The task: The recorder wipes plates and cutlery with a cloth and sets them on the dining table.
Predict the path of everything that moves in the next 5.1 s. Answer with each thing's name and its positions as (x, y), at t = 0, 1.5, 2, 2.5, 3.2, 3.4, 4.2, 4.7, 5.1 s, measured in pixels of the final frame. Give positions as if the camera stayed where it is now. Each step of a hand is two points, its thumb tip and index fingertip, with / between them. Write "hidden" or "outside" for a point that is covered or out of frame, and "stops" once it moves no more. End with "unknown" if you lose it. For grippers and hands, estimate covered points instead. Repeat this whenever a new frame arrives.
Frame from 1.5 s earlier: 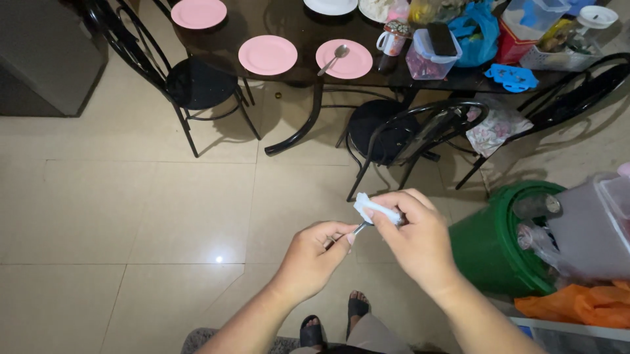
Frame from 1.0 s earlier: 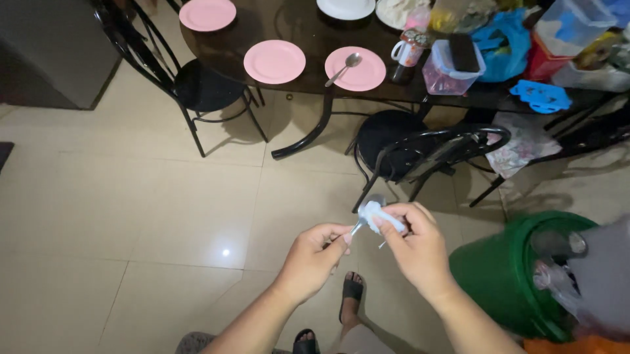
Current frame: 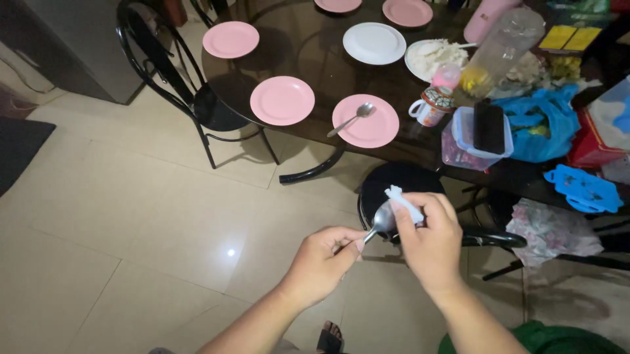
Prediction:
small white cloth: (405, 205) (253, 118) (269, 99) (286, 79) (304, 81) (309, 74) (309, 62) (207, 30) (54, 89)
metal spoon: (369, 236) (248, 121) (265, 97) (279, 62) (265, 60) (270, 79) (262, 91) hidden hidden
left hand: (358, 243)/(365, 236) (251, 124)/(243, 119) (264, 101)/(270, 91) (275, 52)/(278, 60) (265, 66)/(273, 67) (267, 82)/(274, 86) (245, 95)/(245, 93) (47, 99)/(65, 93) outside
right hand: (398, 204)/(405, 198) (261, 117)/(260, 119) (270, 93)/(270, 92) (289, 77)/(291, 72) (304, 78)/(306, 76) (309, 70)/(312, 69) (310, 57)/(312, 57) (212, 24)/(206, 21) (53, 78)/(44, 77)

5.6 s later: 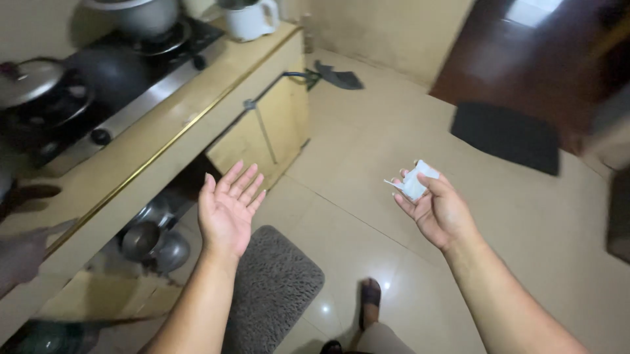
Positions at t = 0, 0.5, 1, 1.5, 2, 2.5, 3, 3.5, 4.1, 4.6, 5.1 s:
small white cloth: (416, 181) (351, 94) (271, 48) (224, 41) (210, 50) (206, 60) (206, 55) (210, 59) stops
black stove knob: (200, 62) (200, 62) (200, 62) (200, 62) (200, 62) (198, 63) (197, 58) (201, 57) (200, 51) (200, 47) (197, 47)
left hand: (206, 176)/(242, 162) (206, 134)/(225, 123) (150, 90)/(164, 82) (142, 61)/(163, 60) (133, 60)/(151, 57) (134, 55)/(149, 53) (134, 53)/(148, 51) (138, 52)/(153, 51) stops
right hand: (422, 176)/(417, 165) (353, 88)/(346, 82) (270, 40)/(263, 38) (213, 42)/(214, 44) (202, 54)/(209, 57) (199, 63)/(206, 65) (200, 60)/(208, 61) (204, 64)/(209, 65) (204, 61)/(212, 61) (205, 60)/(210, 59) (201, 65)/(209, 67)

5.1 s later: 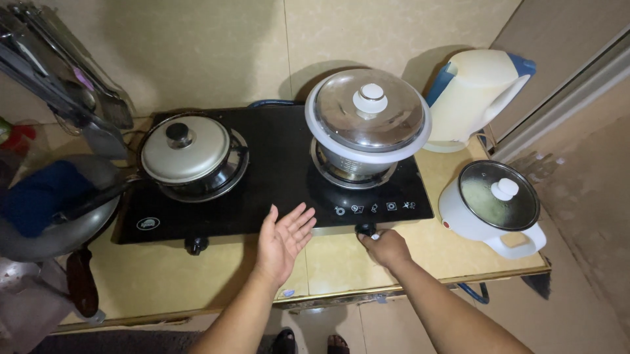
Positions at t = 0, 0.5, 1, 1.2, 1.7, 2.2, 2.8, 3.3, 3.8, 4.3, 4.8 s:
small white cloth: (375, 237) (369, 232) (373, 232) (374, 231) (372, 232) (368, 224) (318, 174) (100, 231) outside outside outside
black stove knob: (365, 230) (360, 225) (359, 226) (358, 225) (357, 222) (345, 213) (345, 213) hidden hidden hidden hidden
left hand: (272, 208)/(304, 204) (270, 204)/(304, 202) (268, 205)/(302, 202) (266, 205)/(299, 203) (262, 206)/(296, 204) (241, 204)/(276, 198) (126, 274)/(181, 232) outside outside unknown
right hand: (358, 238)/(369, 242) (353, 233)/(363, 237) (355, 232)/(364, 243) (358, 229)/(362, 241) (358, 227)/(360, 236) (363, 200)/(363, 209) (321, 176)/(313, 164) (104, 223)/(93, 216) outside outside outside

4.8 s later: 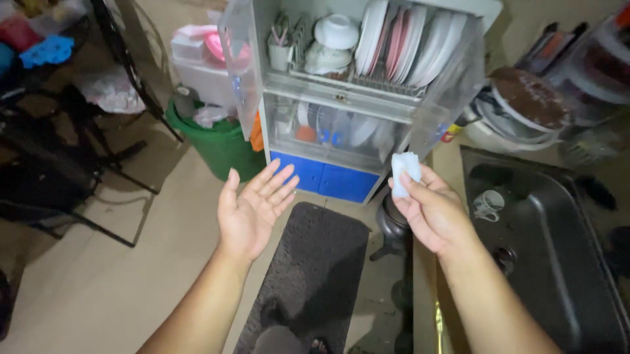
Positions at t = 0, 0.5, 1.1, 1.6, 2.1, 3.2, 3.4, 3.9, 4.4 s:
small white cloth: (406, 172) (362, 111) (366, 57) (370, 51) (347, 29) (89, 82) (38, 139) outside outside
metal spoon: hidden hidden hidden hidden (310, 8) (81, 139) (25, 196) outside outside
left hand: (230, 173)/(278, 163) (265, 98)/(297, 106) (320, 56)/(316, 59) (327, 40)/(324, 40) (310, 7)/(308, 8) (74, 144)/(95, 136) (16, 208)/(39, 200) outside outside
right hand: (406, 177)/(401, 162) (363, 110)/(364, 105) (366, 53)/(367, 53) (371, 47)/(373, 49) (348, 26)/(345, 23) (89, 89)/(82, 72) (38, 141)/(26, 126) outside outside

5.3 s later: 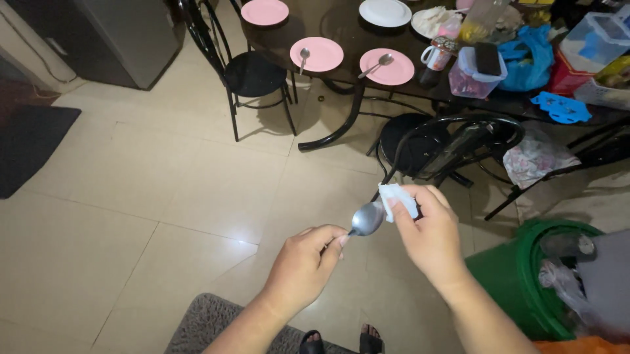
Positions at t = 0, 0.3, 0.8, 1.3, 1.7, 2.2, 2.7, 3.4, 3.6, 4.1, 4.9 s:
small white cloth: (398, 201) (382, 215) (386, 218) (416, 196) (388, 206) (355, 225) (328, 262) (363, 227) (378, 217) (411, 201) (412, 195)
metal spoon: (348, 235) (348, 241) (347, 247) (371, 228) (363, 221) (360, 212) (352, 219) (363, 220) (363, 221) (375, 233) (352, 217)
left hand: (343, 241)/(346, 237) (345, 246)/(348, 242) (341, 248)/(344, 244) (331, 237)/(358, 237) (324, 228)/(355, 227) (316, 226)/(351, 220) (300, 223)/(354, 216) (312, 225)/(352, 219) (313, 228)/(355, 220) (335, 241)/(359, 236) (323, 231)/(333, 240)
right hand: (393, 201)/(397, 192) (377, 217)/(379, 208) (382, 219)/(383, 213) (413, 196)/(418, 188) (391, 216)/(391, 202) (361, 240)/(357, 221) (330, 275)/(326, 257) (360, 231)/(360, 216) (374, 224)/(375, 208) (407, 198)/(407, 196) (414, 193)/(409, 189)

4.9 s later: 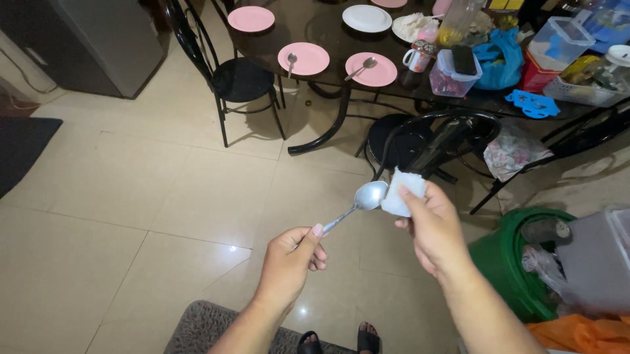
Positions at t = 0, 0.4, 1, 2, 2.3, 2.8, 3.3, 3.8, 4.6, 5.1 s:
small white cloth: (403, 192) (371, 197) (372, 126) (342, 49) (323, 35) (275, 12) outside outside outside outside
metal spoon: (345, 214) (344, 211) (340, 153) (317, 69) (301, 53) (256, 20) outside outside outside outside
left hand: (317, 229)/(327, 238) (322, 219)/(325, 237) (319, 156)/(326, 172) (300, 67)/(311, 80) (273, 50)/(293, 61) (232, 17)/(252, 31) outside/(227, 8) outside outside outside
right hand: (404, 189)/(400, 186) (362, 199)/(370, 189) (366, 127)/(372, 122) (337, 46)/(341, 46) (316, 32)/(320, 34) (269, 10)/(274, 10) outside outside outside outside

